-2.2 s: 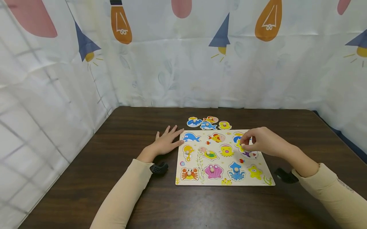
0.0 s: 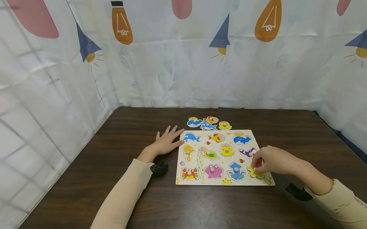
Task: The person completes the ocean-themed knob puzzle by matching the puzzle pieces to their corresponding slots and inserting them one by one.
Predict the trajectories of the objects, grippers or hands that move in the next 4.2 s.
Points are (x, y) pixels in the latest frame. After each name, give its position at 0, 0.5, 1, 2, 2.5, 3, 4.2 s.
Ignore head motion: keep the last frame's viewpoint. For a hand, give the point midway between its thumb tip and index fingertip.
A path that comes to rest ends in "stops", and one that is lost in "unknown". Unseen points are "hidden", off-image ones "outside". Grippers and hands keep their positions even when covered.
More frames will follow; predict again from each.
right hand: (250, 175) (250, 176) (249, 175) (249, 171) (248, 148) (235, 126) (219, 124)

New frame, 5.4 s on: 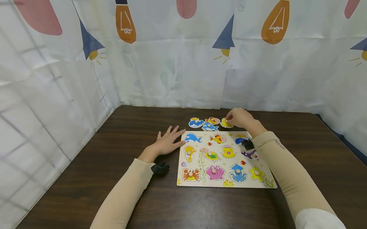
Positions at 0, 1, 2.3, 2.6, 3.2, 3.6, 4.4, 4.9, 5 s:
round yellow sea creature puzzle piece: (227, 123) (227, 128) (228, 148) (229, 150) stops
right hand: (222, 122) (223, 128) (224, 149) (225, 151) (225, 154) stops

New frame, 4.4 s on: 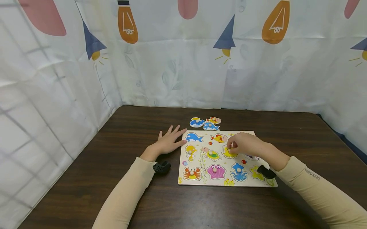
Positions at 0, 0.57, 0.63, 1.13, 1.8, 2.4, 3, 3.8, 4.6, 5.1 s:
right hand: (224, 154) (224, 153) (224, 154) (225, 154) (224, 153) (223, 152) (223, 152) (224, 153) (224, 137) (211, 123)

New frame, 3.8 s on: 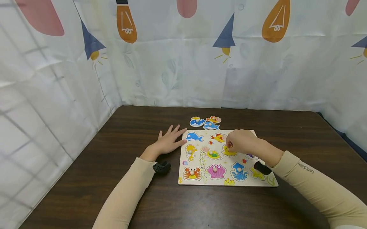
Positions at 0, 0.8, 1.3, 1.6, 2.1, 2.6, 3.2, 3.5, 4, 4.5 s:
light blue dolphin puzzle piece: (210, 125) (210, 125) (210, 125) (210, 125) (211, 126) (211, 126) (211, 126) (211, 126) (210, 122) (200, 128)
right hand: (224, 152) (224, 137) (211, 122) (207, 123) (205, 125) (205, 126) (205, 126) (205, 126) (205, 122) (195, 129)

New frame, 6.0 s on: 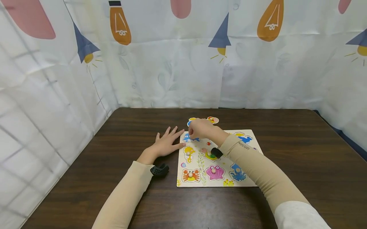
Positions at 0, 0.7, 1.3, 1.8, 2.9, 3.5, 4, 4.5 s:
orange and pink fish puzzle piece: (213, 120) (213, 120) (213, 120) (212, 120) (211, 120) (215, 118) (215, 122) (216, 128)
right hand: (184, 138) (184, 138) (197, 112) (203, 118) (206, 121) (209, 119) (210, 122) (211, 129)

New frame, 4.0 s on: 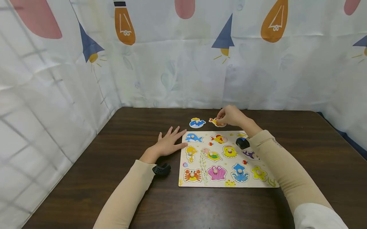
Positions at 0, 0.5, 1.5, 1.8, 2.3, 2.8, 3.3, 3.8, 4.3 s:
orange and pink fish puzzle piece: (218, 122) (219, 129) (220, 138) stops
right hand: (212, 122) (213, 129) (213, 139) (213, 139) (213, 139) (213, 139) (209, 126) (199, 114) (194, 120)

